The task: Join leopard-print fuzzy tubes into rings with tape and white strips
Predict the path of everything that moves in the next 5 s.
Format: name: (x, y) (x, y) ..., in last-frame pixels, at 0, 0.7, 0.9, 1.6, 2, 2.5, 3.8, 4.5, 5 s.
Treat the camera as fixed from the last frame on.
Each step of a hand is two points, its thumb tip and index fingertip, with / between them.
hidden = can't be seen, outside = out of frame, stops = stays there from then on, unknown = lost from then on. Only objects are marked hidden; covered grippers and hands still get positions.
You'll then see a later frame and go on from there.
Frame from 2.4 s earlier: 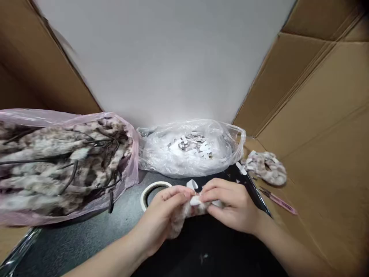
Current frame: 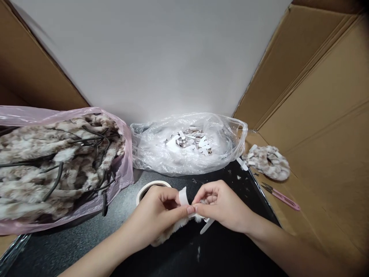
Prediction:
leopard-print fuzzy tube: (175, 229) (183, 221) (184, 223) (184, 236) (185, 238) (190, 234) (195, 236) (195, 229) (193, 226)
short strip of white tape: (184, 198) (187, 192) (186, 192) (191, 201) (192, 205) (195, 212) (195, 210) (195, 212) (195, 214)
left hand: (195, 207)/(184, 220) (192, 202)/(189, 209) (192, 201)/(187, 209) (192, 212)/(199, 212) (191, 210)/(200, 212) (188, 218)/(198, 214) (192, 219)/(197, 227) (184, 217)/(196, 218) (193, 217)/(193, 226)
right hand: (189, 216)/(194, 210) (196, 214)/(193, 200) (195, 205)/(196, 204) (196, 202)/(201, 205) (197, 203)/(201, 207) (199, 203)/(204, 205) (201, 208)/(198, 215) (200, 228)/(198, 218) (200, 219)/(195, 214)

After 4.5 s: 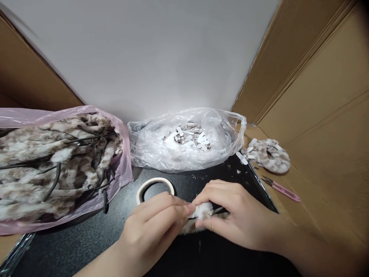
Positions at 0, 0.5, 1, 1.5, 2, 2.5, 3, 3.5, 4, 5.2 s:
leopard-print fuzzy tube: (193, 223) (191, 221) (197, 221) (198, 227) (193, 246) (188, 255) (175, 249) (187, 223) (200, 232) (194, 214)
short strip of white tape: (193, 207) (193, 209) (197, 211) (194, 208) (193, 224) hidden hidden hidden hidden hidden
left hand: (182, 213)/(194, 213) (191, 212)/(191, 221) (186, 217)/(189, 228) (198, 214)/(196, 225) (201, 211)/(195, 233) (201, 204)/(202, 229) (167, 170)/(157, 191) (173, 180)/(185, 192) (184, 187)/(182, 210) (181, 189)/(182, 207)
right hand: (198, 223)/(196, 213) (198, 213)/(193, 209) (199, 213)/(203, 221) (213, 190)/(201, 179) (201, 191)/(195, 190) (201, 187)/(197, 189) (177, 268)/outside (218, 151)/(222, 158) (230, 151)/(214, 169) (204, 185)/(210, 195)

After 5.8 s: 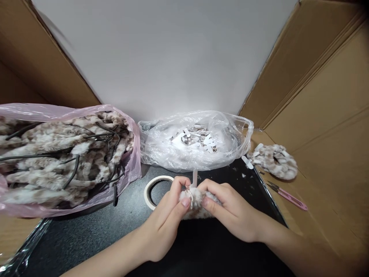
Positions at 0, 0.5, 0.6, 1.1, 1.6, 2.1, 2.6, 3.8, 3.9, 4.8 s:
leopard-print fuzzy tube: (198, 208) (198, 207) (197, 201) (201, 199) (202, 200) (204, 196) (206, 199) (201, 201) (200, 202) (199, 204)
left hand: (188, 194)/(191, 194) (189, 190)/(188, 192) (190, 190)/(189, 196) (196, 194)/(196, 199) (200, 197)/(195, 206) (190, 188)/(188, 194) (192, 193)/(193, 198) (196, 192)/(191, 209) (197, 194)/(189, 211) (198, 192)/(193, 208)
right hand: (201, 201)/(198, 208) (199, 196)/(198, 207) (200, 196)/(199, 207) (206, 199)/(207, 212) (204, 192)/(203, 202) (200, 196)/(197, 195) (192, 199)/(197, 196) (201, 192)/(200, 194) (200, 194)/(199, 196) (196, 197)/(203, 203)

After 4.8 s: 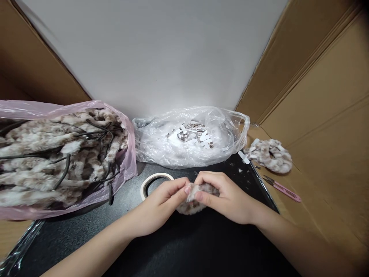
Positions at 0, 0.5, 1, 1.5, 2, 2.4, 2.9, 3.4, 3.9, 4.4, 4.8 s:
leopard-print fuzzy tube: (195, 200) (194, 199) (195, 202) (195, 200) (198, 197) (197, 201) (195, 215) (206, 245) (108, 205) (164, 172) (179, 153)
roll of white tape: (158, 189) (158, 189) (158, 189) (158, 189) (158, 189) (158, 189) (158, 189) (158, 189) (156, 193) (167, 187) (189, 162)
left hand: (194, 188)/(189, 204) (187, 179)/(191, 195) (193, 186)/(191, 193) (193, 187)/(192, 206) (191, 179)/(186, 193) (193, 190)/(188, 195) (194, 203)/(198, 206) (213, 276)/outside (87, 250)/(91, 256) (161, 203)/(161, 205) (183, 174)/(182, 174)
right hand: (192, 193)/(199, 199) (197, 182)/(204, 193) (193, 183)/(200, 193) (196, 185)/(202, 194) (197, 192)/(197, 188) (196, 192)/(198, 198) (196, 193)/(198, 200) (192, 209)/(192, 207) (169, 206)/(166, 202) (192, 164)/(184, 169) (192, 182)/(192, 132)

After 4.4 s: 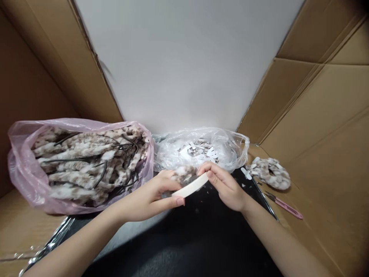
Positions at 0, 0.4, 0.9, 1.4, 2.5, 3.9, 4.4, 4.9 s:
leopard-print fuzzy tube: (184, 176) (194, 163) (182, 170) (185, 171) (190, 174) (192, 175) (194, 170) (177, 157)
roll of white tape: (190, 185) (204, 169) (196, 174) (195, 176) (198, 181) (203, 180) (203, 177) (185, 164)
left hand: (183, 200)/(180, 204) (197, 181)/(196, 181) (185, 182)/(189, 187) (186, 187)/(187, 192) (193, 193)/(189, 195) (199, 199)/(196, 196) (198, 197)/(192, 195) (185, 174)/(167, 182)
right hand: (208, 169)/(200, 174) (208, 183)/(206, 147) (206, 184)/(211, 176) (209, 181)/(212, 173) (213, 183)/(215, 175) (220, 178)/(222, 170) (219, 168)/(220, 166) (221, 184)/(227, 181)

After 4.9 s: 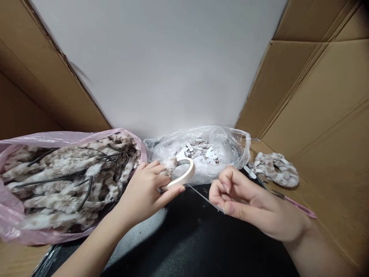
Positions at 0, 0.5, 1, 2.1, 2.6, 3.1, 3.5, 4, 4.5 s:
leopard-print fuzzy tube: (170, 165) (167, 171) (161, 169) (177, 184) (176, 203) (175, 191) (199, 180) (193, 188) (195, 193)
roll of white tape: (179, 174) (170, 184) (157, 187) (175, 205) (172, 216) (174, 216) stops
long strip of white tape: (203, 198) (206, 191) (192, 186) (191, 210) (228, 185) (248, 172) (239, 191) (214, 209) (213, 212)
left hand: (181, 185)/(160, 196) (175, 188)/(160, 202) (167, 182)/(147, 199) (186, 197)/(159, 221) (179, 212)/(173, 229) (182, 210)/(179, 213) (185, 175)/(184, 173) (198, 175)/(191, 178) (198, 181)/(204, 182)
right hand: (222, 201)/(229, 196) (233, 192)/(233, 180) (232, 158)/(232, 156) (199, 210)/(205, 226) (224, 171)/(230, 180) (245, 156)/(246, 164) (254, 167)/(243, 179) (198, 189)/(199, 199) (198, 189)/(199, 198)

